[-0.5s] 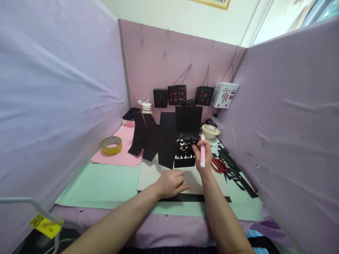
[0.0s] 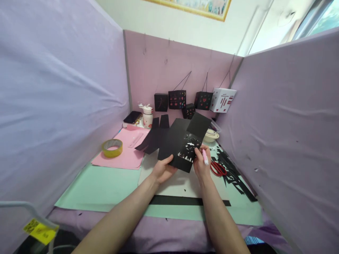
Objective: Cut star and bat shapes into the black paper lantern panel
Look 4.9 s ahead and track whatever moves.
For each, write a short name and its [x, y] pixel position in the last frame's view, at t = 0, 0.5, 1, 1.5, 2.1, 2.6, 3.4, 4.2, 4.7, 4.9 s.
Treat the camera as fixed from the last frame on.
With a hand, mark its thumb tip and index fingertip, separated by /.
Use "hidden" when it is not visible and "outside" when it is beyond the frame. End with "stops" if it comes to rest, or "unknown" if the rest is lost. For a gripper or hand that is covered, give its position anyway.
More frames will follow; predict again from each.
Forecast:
pink craft knife: [204, 156] [202, 157] [199, 155] [198, 155] [197, 156] [198, 156] [198, 157] [202, 157] stops
right hand: [197, 149]/[201, 149] [195, 152]/[199, 151] [192, 151]/[196, 151] [190, 151]/[195, 152] [192, 152]/[195, 152] [191, 151]/[196, 151] [191, 154]/[197, 151] [197, 151]/[201, 152] [195, 151]/[201, 152] [193, 152]/[200, 152]

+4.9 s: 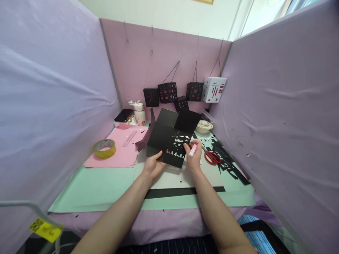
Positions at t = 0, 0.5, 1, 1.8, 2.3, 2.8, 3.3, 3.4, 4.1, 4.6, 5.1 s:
black paper lantern template: [160, 135] [160, 135] [160, 135] [159, 134] [158, 135] [158, 135] [158, 136] [158, 135] [158, 135] [156, 161] [153, 162]
pink craft knife: [193, 149] [194, 149] [195, 150] [191, 149] [192, 150] [192, 150] [192, 150] [192, 150] [194, 152] [195, 167] [204, 162]
left hand: [163, 151]/[166, 145] [162, 151]/[165, 146] [161, 151]/[165, 146] [160, 150]/[164, 145] [161, 150]/[164, 145] [159, 149]/[162, 143] [143, 144]/[150, 140] [144, 145]/[151, 139] [144, 147]/[150, 140] [159, 187]/[166, 185] [194, 185]/[191, 172]
right hand: [185, 144]/[192, 144] [186, 145]/[192, 143] [188, 143]/[193, 144] [183, 146]/[188, 144] [183, 146]/[190, 144] [183, 146]/[190, 144] [183, 146]/[190, 144] [183, 146]/[190, 144] [185, 147]/[192, 145] [188, 165]/[192, 161] [195, 158]/[198, 155]

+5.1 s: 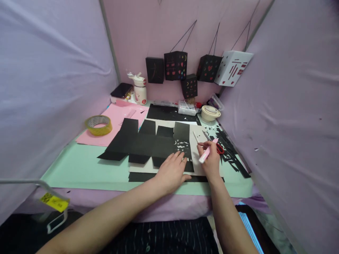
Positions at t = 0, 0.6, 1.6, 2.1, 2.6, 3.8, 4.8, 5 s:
pink craft knife: [208, 151] [196, 141] [192, 143] [191, 144] [191, 144] [192, 143] [192, 145] [193, 146]
left hand: [194, 173]/[192, 160] [195, 176]/[186, 157] stops
right hand: [199, 146]/[202, 143] [187, 140]/[189, 149] [183, 141]/[186, 148] [184, 142]/[186, 148] [184, 142]/[186, 147] [184, 142]/[185, 147] [183, 144]/[183, 143] [183, 145]/[182, 147]

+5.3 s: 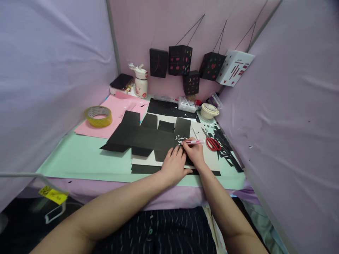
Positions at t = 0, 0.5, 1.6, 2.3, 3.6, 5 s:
right hand: [185, 142]/[184, 143] [185, 142]/[186, 146] [185, 141]/[186, 146] [185, 141]/[186, 145] [184, 142]/[185, 146] [191, 135]/[191, 131]

